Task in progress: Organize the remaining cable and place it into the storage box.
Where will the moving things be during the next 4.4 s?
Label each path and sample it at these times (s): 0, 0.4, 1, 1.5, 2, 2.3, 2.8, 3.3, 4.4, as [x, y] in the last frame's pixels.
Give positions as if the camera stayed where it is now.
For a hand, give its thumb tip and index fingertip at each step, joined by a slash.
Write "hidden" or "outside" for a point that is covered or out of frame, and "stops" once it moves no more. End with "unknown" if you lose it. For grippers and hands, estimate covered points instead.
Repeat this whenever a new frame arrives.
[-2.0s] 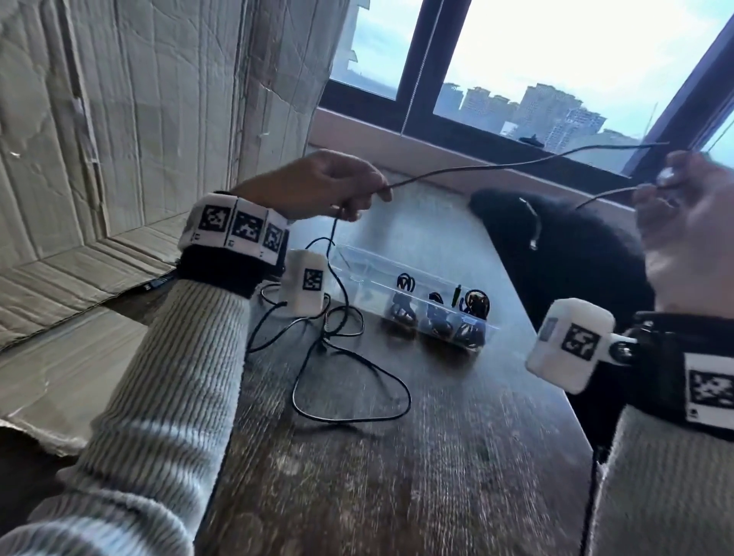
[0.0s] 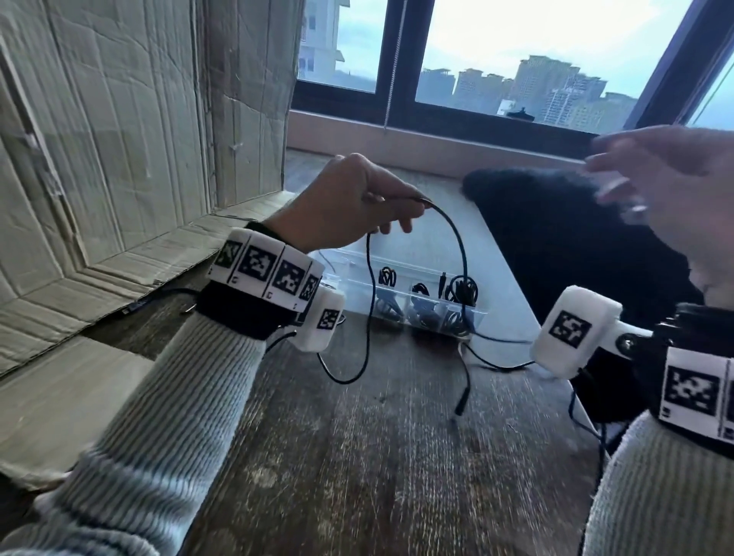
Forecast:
black cable: hidden [453, 150] hidden hidden [459, 141] [459, 143] [387, 217] [403, 232] [373, 185]

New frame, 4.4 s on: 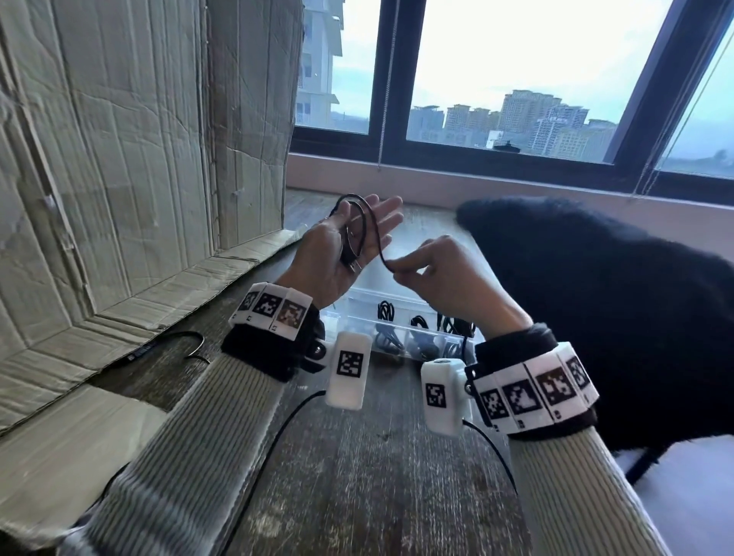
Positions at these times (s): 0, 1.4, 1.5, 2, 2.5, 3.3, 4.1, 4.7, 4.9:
black cable: [367, 227] [386, 227] [368, 227] [335, 264] [404, 273] [355, 244] [362, 239] [380, 245] [342, 234]
left hand: [343, 204]/[380, 199] [380, 210]/[411, 237] [350, 202]/[393, 220] [307, 197]/[338, 199] [417, 235]/[417, 295] [340, 203]/[363, 218] [341, 199]/[381, 231] [401, 242]/[404, 261] [336, 194]/[362, 207]
right hand: [392, 269]/[383, 261] [437, 240]/[446, 252] [440, 238]/[447, 247] [373, 316]/[354, 298] [401, 249]/[415, 252] [377, 284]/[370, 271] [383, 300]/[374, 306] [419, 245]/[429, 260] [439, 230]/[436, 253]

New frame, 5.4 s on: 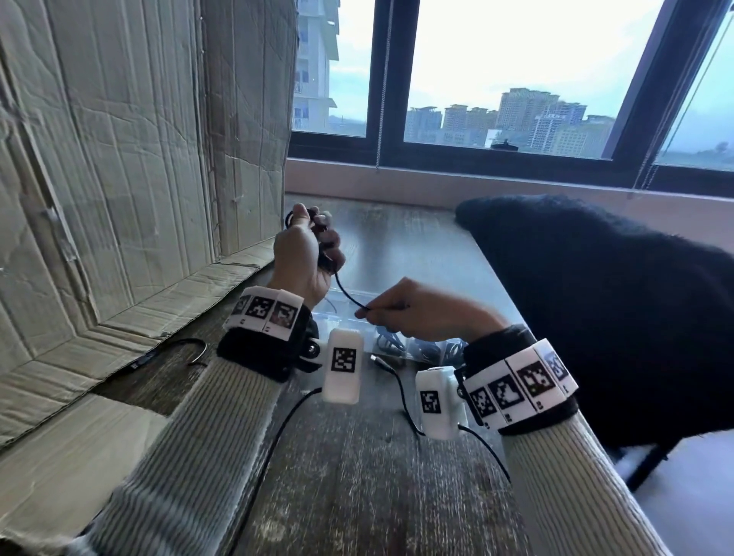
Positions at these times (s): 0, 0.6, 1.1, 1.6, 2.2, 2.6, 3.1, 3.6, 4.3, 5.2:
black cable: [325, 252] [387, 280] [374, 268] [337, 260] [349, 259] [347, 265] [331, 292] [370, 272] [326, 258] [400, 302]
left hand: [301, 204]/[317, 211] [417, 298]/[394, 313] [379, 233]/[390, 273] [359, 228]/[358, 248] [336, 229]/[363, 241] [323, 236]/[359, 238] [277, 201]/[296, 211] [396, 278]/[394, 296] [304, 221]/[323, 228] [401, 246]/[444, 283]
right hand: [365, 312]/[360, 320] [392, 259]/[406, 261] [407, 243]/[411, 271] [418, 245]/[409, 257] [407, 251]/[398, 244] [375, 286]/[366, 283] [391, 298]/[386, 315] [412, 245]/[405, 244] [366, 304]/[348, 291] [414, 267]/[405, 263]

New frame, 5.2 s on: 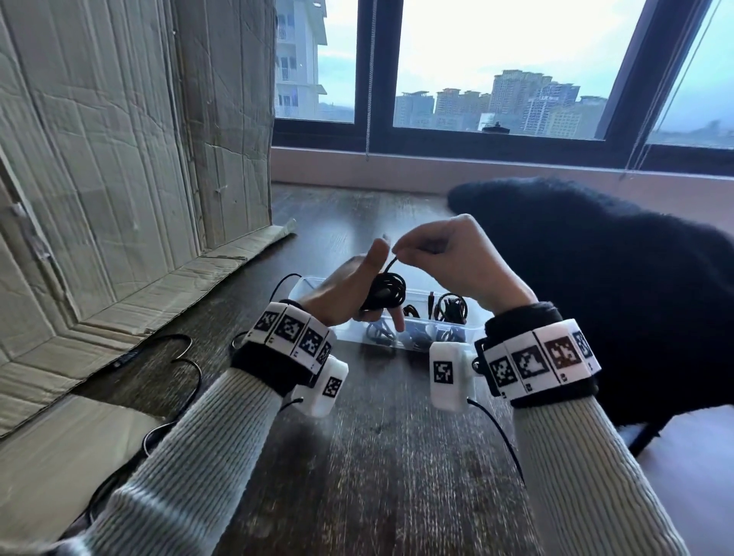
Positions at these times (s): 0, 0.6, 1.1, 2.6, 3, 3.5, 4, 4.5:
black cable: [385, 290] [380, 287] [388, 280] [370, 245] [384, 236] [431, 283] [386, 220] [385, 245]
left hand: [381, 232]/[430, 269] [386, 228]/[405, 281] [411, 320]/[375, 209] [378, 247]/[361, 238] [367, 254]/[372, 249] [419, 286]/[422, 283] [392, 234]/[395, 234] [383, 252]/[386, 240]
right hand: [400, 254]/[390, 250] [378, 273]/[370, 273] [383, 270]/[377, 271] [410, 266]/[406, 279] [401, 267]/[386, 283] [421, 245]/[419, 222] [404, 236]/[390, 220] [382, 229]/[381, 234]

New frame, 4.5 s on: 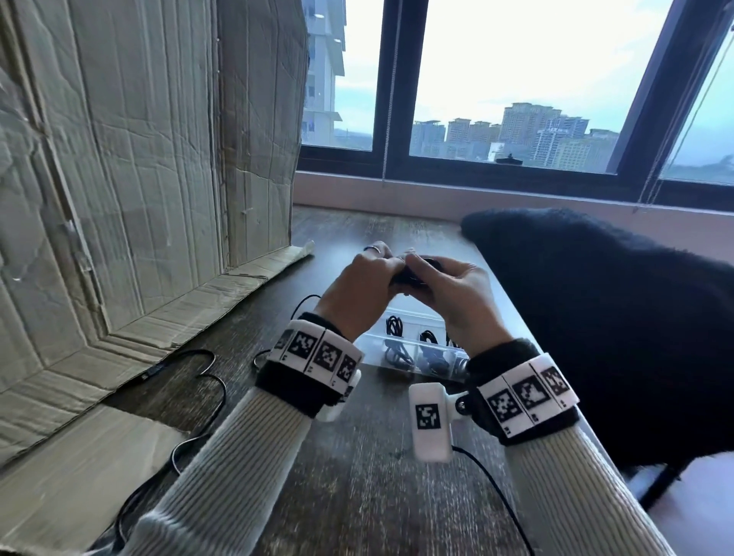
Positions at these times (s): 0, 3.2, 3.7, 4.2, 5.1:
black cable: [411, 273] [362, 348] [394, 318] stops
black cable: [213, 378] [213, 378] [255, 338] [292, 302] [373, 248]
clear plastic storage box: [407, 349] [407, 349] [407, 349] [371, 338] [420, 312]
right hand: [407, 258]/[406, 262] [370, 327]/[381, 328] [358, 303]/[362, 290] [384, 344]/[384, 335] [390, 234]/[386, 235]

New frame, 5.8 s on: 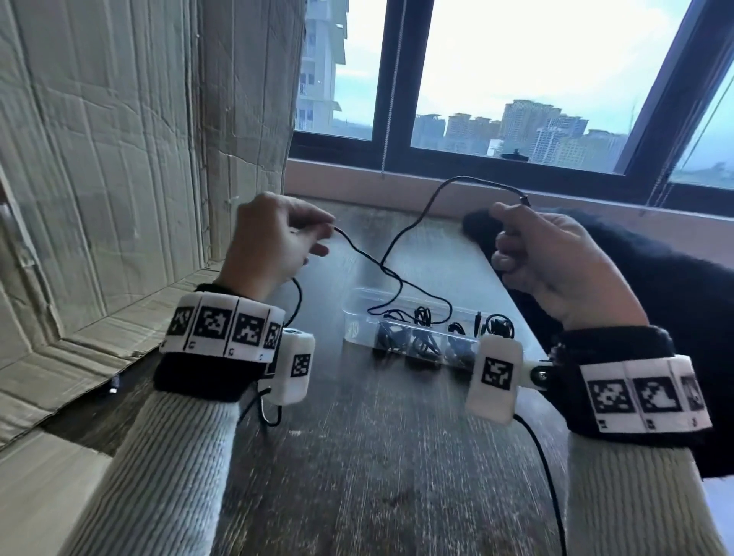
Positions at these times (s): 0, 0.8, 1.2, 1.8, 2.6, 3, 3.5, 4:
black cable: [390, 269] [388, 310] [374, 275] [447, 209] [368, 273] [402, 257] [378, 182] [350, 266]
left hand: [331, 226]/[334, 221] [415, 260]/[416, 244] [345, 182]/[343, 172] [381, 233]/[360, 268] [303, 180]/[328, 179] [403, 239]/[402, 295] [328, 176]/[348, 206] [275, 174]/[294, 187]
right hand: [491, 204]/[511, 225] [431, 209]/[435, 225] [380, 256]/[358, 303] [479, 207]/[463, 223] [382, 275]/[386, 292] [413, 244]/[408, 239] [428, 226]/[427, 226] [384, 269]/[368, 245]

